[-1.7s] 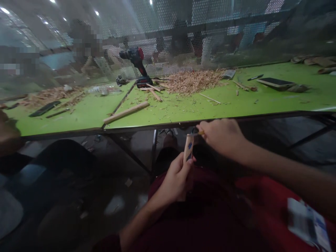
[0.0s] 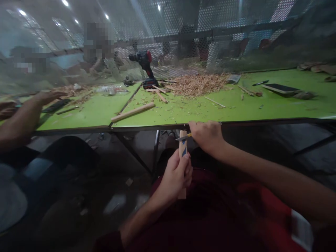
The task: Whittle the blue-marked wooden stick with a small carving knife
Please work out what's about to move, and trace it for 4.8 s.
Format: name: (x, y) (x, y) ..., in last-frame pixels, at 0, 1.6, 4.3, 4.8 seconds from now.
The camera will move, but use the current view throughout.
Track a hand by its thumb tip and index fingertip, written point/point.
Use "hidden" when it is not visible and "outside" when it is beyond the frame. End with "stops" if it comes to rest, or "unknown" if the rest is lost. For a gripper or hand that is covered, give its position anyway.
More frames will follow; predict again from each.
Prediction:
blue-marked wooden stick: (183, 161) (181, 167) (169, 157) (190, 155)
small carving knife with yellow band: (195, 133) (225, 129) hidden (218, 146)
left hand: (194, 152)/(188, 158) (188, 156)/(188, 159) (168, 156)/(163, 153) (189, 157)/(185, 155)
right hand: (195, 127)/(194, 130) (214, 128)/(224, 140) unknown

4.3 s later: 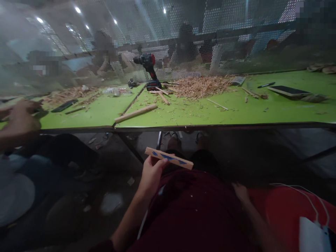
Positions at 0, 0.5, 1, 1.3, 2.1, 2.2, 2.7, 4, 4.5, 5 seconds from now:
blue-marked wooden stick: (169, 158) (190, 157) (200, 153) (189, 144) (180, 124) (177, 121) (168, 114) (170, 118) (169, 118) (160, 113)
small carving knife with yellow band: hidden (219, 148) (217, 120) (221, 122) (192, 138) (189, 134) (180, 131) (180, 126) (180, 124) (174, 111)
left hand: (167, 157)/(163, 154) (188, 159)/(185, 157) (194, 172)/(198, 177) (189, 159)/(192, 166) (182, 143)/(183, 152) (179, 140)/(180, 149) (170, 136)/(172, 145) (168, 134)/(169, 143) (168, 132)/(168, 142) (159, 121)/(160, 132)

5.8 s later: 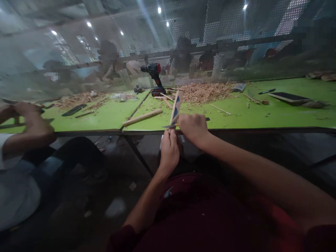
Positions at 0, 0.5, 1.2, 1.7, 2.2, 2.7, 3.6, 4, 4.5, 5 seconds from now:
blue-marked wooden stick: (169, 117) (170, 115) (176, 117) (178, 120) (174, 119) (181, 128) (191, 137) (192, 134) (190, 133) (188, 132)
small carving knife with yellow band: (184, 123) (213, 95) (186, 122) (187, 121) (218, 102) (190, 116) (200, 138) (206, 139) (199, 143) (199, 142)
right hand: (183, 120)/(184, 123) (209, 98)/(210, 99) (185, 118)/(185, 121) (187, 115)/(187, 118) (206, 103)/(206, 108) (177, 121)/(187, 127) (196, 139)/(195, 140) (204, 135)/(205, 141) (198, 137)/(199, 142) (198, 136)/(199, 140)

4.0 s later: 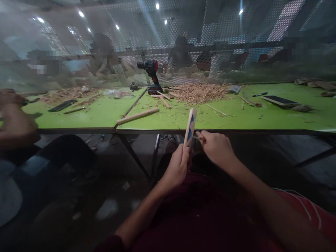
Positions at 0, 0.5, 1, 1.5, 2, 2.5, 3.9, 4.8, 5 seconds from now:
blue-marked wooden stick: (189, 134) (187, 132) (185, 131) (179, 125) (177, 123) (178, 122) (181, 127) (194, 140) (191, 140)
small carving knife with yellow band: (202, 139) (195, 142) (195, 142) (189, 132) (188, 128) (189, 126) (193, 131) (205, 130) (202, 135)
right hand: (200, 135)/(201, 140) (194, 137)/(195, 141) (194, 135)/(195, 140) (187, 124)/(189, 127) (185, 118)/(187, 120) (187, 115)/(188, 117) (195, 124)/(194, 127) (204, 127)/(203, 130) (204, 128)/(202, 133)

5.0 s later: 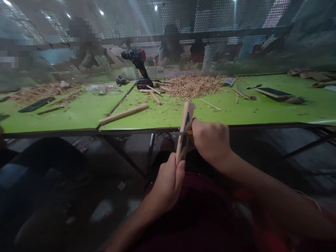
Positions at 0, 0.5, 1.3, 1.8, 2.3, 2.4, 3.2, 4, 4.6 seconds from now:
blue-marked wooden stick: (183, 139) (177, 133) (160, 135) (179, 177) (173, 170) (170, 168) (172, 169) (173, 169) (174, 172)
small carving knife with yellow band: (195, 132) (206, 109) (197, 142) (209, 136) (200, 162) (196, 157) (196, 156) (198, 148) (200, 153)
left hand: (182, 161)/(184, 165) (178, 158)/(183, 169) (189, 162)/(185, 154) (179, 171)/(193, 178) (181, 166)/(185, 172) (177, 164)/(183, 169) (177, 167)/(183, 175) (177, 168)/(185, 176) (180, 169)/(184, 177)
right hand: (197, 125)/(196, 130) (197, 112)/(203, 122) (177, 153)/(174, 151) (186, 148)/(184, 150) (194, 160)/(186, 145) (195, 164)/(182, 152) (210, 164)/(187, 147) (207, 150)/(194, 146) (205, 158)/(196, 149)

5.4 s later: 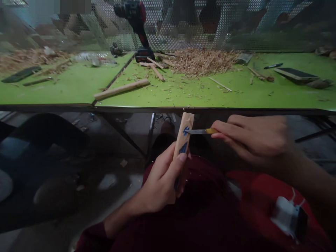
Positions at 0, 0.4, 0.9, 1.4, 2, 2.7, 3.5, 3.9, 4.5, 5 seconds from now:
blue-marked wooden stick: (181, 151) (171, 150) (177, 147) (179, 148) (178, 151) (179, 148) (182, 151) (182, 155) (185, 156) (182, 151)
small carving knife with yellow band: (213, 131) (205, 125) (200, 133) (205, 131) (228, 107) (203, 138) (208, 138) (211, 139) (203, 146) (197, 141)
left hand: (188, 151)/(190, 158) (179, 143)/(184, 149) (183, 145)/(186, 151) (184, 151)/(186, 157) (184, 149)/(186, 157) (187, 152)/(188, 156) (187, 155)/(187, 164) (188, 159)/(187, 168) (191, 157)/(190, 167) (187, 152)/(187, 161)
right hand: (218, 136)/(210, 128) (205, 131)/(192, 125) (204, 137)/(195, 130) (207, 137)/(200, 127) (232, 113)/(217, 108) (208, 141)/(201, 137) (211, 140)/(210, 139) (216, 142)/(210, 138) (206, 151)/(198, 144) (199, 143)/(192, 138)

